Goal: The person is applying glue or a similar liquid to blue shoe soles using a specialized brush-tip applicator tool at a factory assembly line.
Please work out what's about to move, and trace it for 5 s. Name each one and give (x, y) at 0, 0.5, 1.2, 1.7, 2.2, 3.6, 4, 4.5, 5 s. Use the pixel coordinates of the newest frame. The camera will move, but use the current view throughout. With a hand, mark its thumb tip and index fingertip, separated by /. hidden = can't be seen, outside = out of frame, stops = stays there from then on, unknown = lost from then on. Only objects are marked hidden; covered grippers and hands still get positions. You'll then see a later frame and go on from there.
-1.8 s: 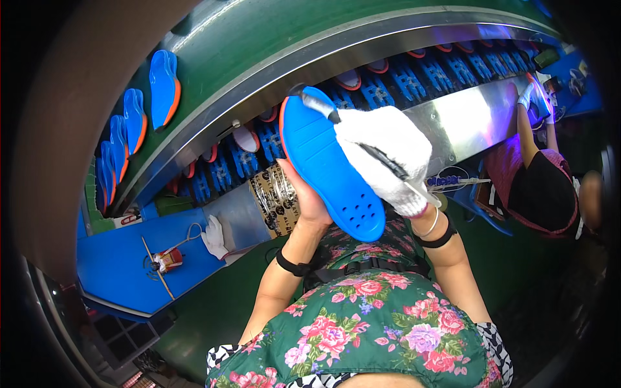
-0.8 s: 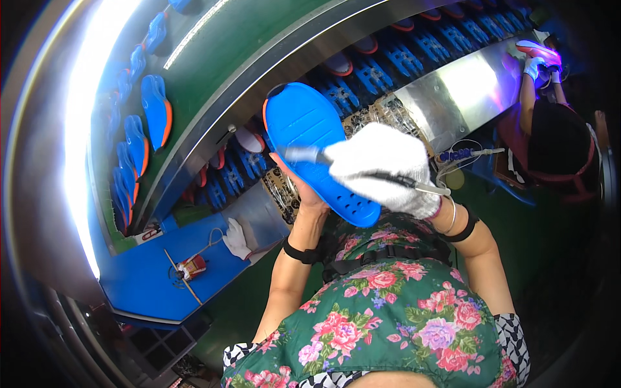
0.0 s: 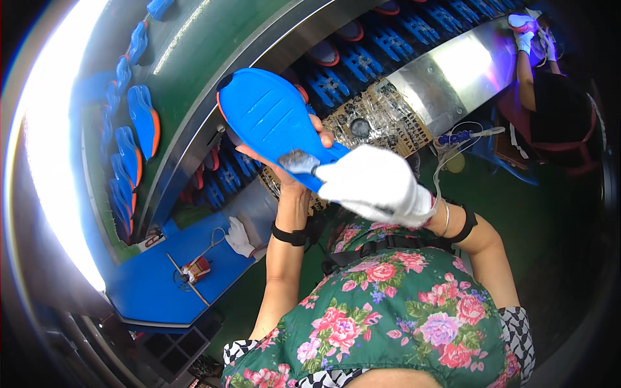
brush-tip glue applicator: (340, 181) (357, 182) (365, 213) (368, 190) (389, 149) (352, 135) (347, 153) (364, 150) (358, 189)
blue shoe sole with orange rim: (286, 138) (278, 131) (314, 126) (323, 135) (347, 150) (330, 125) (312, 109) (297, 106) (302, 105)
left hand: (235, 153)/(303, 106) (227, 151)/(280, 102) (248, 110)/(337, 95) (273, 105)/(345, 110) (335, 142)/(349, 123) (303, 148)/(345, 125) (288, 128)/(342, 102) (273, 123)/(325, 91) (264, 126)/(325, 90)
right hand: (343, 192)/(330, 187) (350, 196)/(345, 189) (366, 224)/(353, 219) (369, 200)/(362, 191) (387, 156)/(382, 146) (363, 159)/(343, 139) (350, 165)/(337, 152) (361, 171)/(351, 162) (359, 198)/(347, 192)

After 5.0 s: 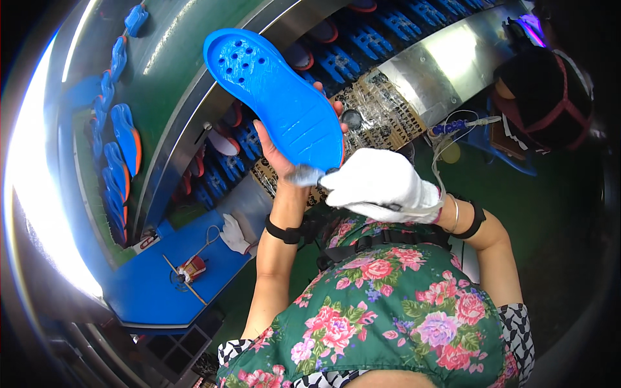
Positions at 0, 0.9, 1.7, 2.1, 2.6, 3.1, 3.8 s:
brush-tip glue applicator: (344, 188) (359, 196) (358, 191) (348, 190) (317, 148) (332, 147) (398, 123)
blue shoe sole with orange rim: (281, 102) (300, 91) (307, 101) (303, 102) (254, 140) (143, 129) (127, 127)
left hand: (245, 125)/(309, 83) (247, 112)/(330, 81) (258, 106)/(333, 88) (263, 110)/(322, 95) (221, 168)/(279, 126) (139, 159)/(156, 113) outside
right hand: (347, 198)/(333, 192) (361, 208)/(352, 204) (361, 207)/(351, 200) (351, 193)/(346, 187) (326, 150)/(318, 139) (335, 150)/(328, 140) (400, 125)/(396, 117)

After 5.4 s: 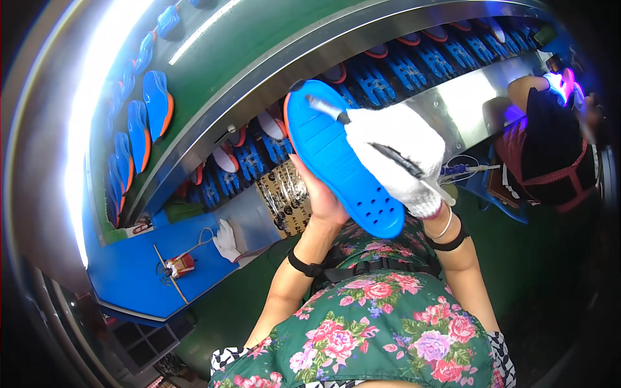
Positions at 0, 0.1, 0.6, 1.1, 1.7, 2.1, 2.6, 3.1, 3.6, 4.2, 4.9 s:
brush-tip glue applicator: (364, 136) (355, 137) (336, 185) (366, 165) (362, 198) (366, 194) (366, 211) (369, 221) (372, 214) (395, 182) (389, 131)
blue shoe sole with orange rim: (342, 160) (346, 163) (331, 161) (325, 159) (302, 150) (296, 146) (302, 134) (321, 136) (336, 148) (347, 165) (360, 152)
left hand: (287, 156)/(330, 129) (295, 161)/(339, 134) (286, 162)/(332, 140) (274, 158)/(315, 130) (254, 158)/(327, 137) (246, 161)/(308, 120) (248, 149)/(313, 111) (263, 121)/(341, 118) (296, 114)/(354, 134) (320, 154)/(356, 152) (337, 164)/(366, 148)
right hand: (372, 164)/(366, 146) (364, 172)/(355, 150) (341, 200)/(327, 187) (363, 183)/(358, 170) (354, 206)/(348, 197) (361, 205)/(358, 200) (365, 220)/(363, 212) (367, 231)/(363, 224) (369, 224)/(365, 217) (392, 191)/(391, 180) (390, 160)/(377, 131)

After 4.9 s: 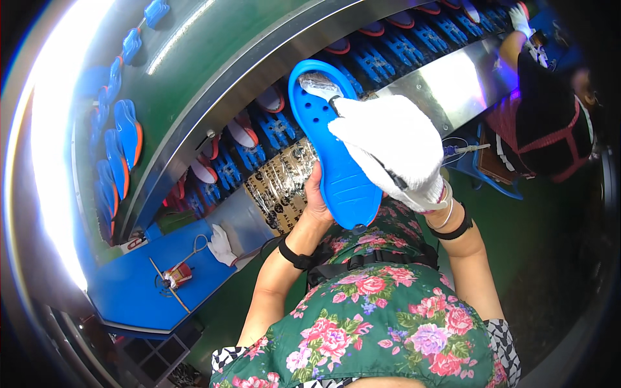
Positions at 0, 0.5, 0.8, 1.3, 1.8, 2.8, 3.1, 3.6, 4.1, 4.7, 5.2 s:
brush-tip glue applicator: (354, 124) (344, 151) (340, 151) (358, 161) (349, 195) (359, 187) (361, 193) (385, 80) (373, 149) (355, 164) (406, 160)
blue shoe sole with orange rim: (335, 145) (321, 132) (307, 116) (293, 109) (295, 108) (332, 112) (334, 112) (332, 130) (188, 158) (132, 131) (132, 131)
left hand: (311, 161)/(344, 140) (307, 150)/(342, 127) (284, 135)/(334, 105) (261, 124)/(315, 87) (252, 121)/(314, 85) (275, 109)/(347, 103) (290, 107)/(350, 106) (296, 129)/(351, 128) (159, 211)/(205, 126) (210, 100)/(204, 77) outside
right hand: (360, 154)/(340, 126) (351, 171)/(334, 153) (349, 163)/(344, 152) (348, 175)/(343, 164) (347, 203)/(337, 193) (368, 206)/(354, 199) (360, 212)/(357, 206) (381, 104)/(373, 94) (377, 161)/(374, 148) (357, 168)/(354, 158) (407, 165)/(404, 155)

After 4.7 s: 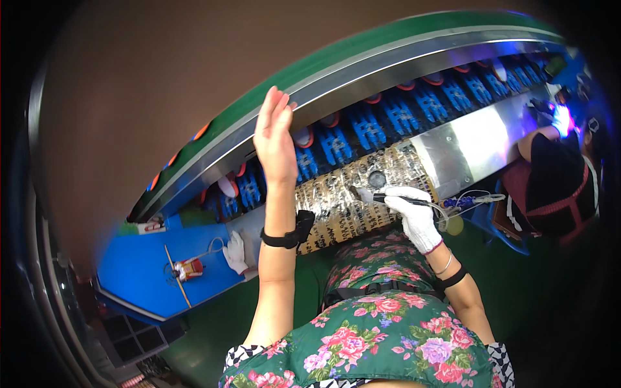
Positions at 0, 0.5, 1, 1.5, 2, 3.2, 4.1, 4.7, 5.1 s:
brush-tip glue applicator: (388, 198) (432, 201) (430, 201) (422, 184) (380, 184) (374, 171) (373, 216) (363, 228) (376, 231)
blue shoe sole with orange rim: hidden outside (352, 10) (315, 126) (349, 179) (346, 188) (324, 174) (311, 165) (309, 163)
left hand: (279, 111)/(274, 89) (448, 27)/outside (343, 22)/(332, 25) (318, 151)/(283, 116) (347, 211)/(354, 172) (291, 187)/(349, 163) (274, 179)/(350, 161) (264, 177)/(331, 152) (260, 171)/(323, 147)
right hand: (390, 202)/(388, 192) (432, 205)/(432, 196) (430, 203)/(428, 195) (428, 189)/(422, 177) (382, 196)/(382, 184) (381, 196)/(372, 180) (368, 227)/(364, 216) (365, 237)/(363, 229) (371, 240)/(373, 235)

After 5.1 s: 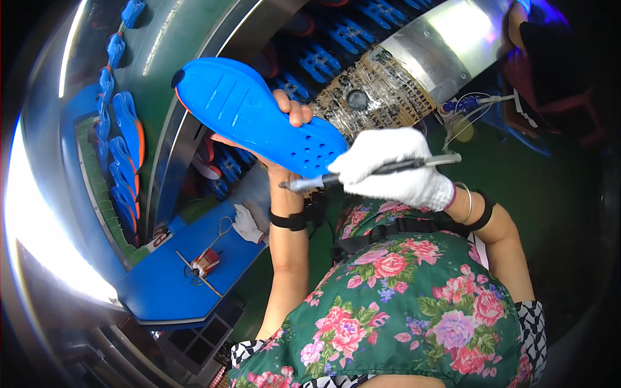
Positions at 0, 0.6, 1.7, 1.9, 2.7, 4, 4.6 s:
brush-tip glue applicator: (354, 174) (359, 191) (388, 143) (384, 137) (363, 110) (365, 175) (371, 181)
blue shoe sole with orange rim: (257, 116) (286, 109) (335, 126) (331, 119) (333, 109) (288, 94) (300, 82)
left hand: (211, 147)/(263, 92) (224, 117)/(300, 82) (301, 131)/(335, 120) (283, 149)/(337, 114) (313, 129)/(349, 103) (255, 121)/(321, 71) (256, 105)/(332, 61)
right hand: (351, 186)/(351, 180) (360, 205)/(341, 201) (380, 155)/(373, 142) (382, 146)/(379, 133) (366, 129)/(358, 111) (363, 188)/(356, 181) (375, 192)/(366, 189)

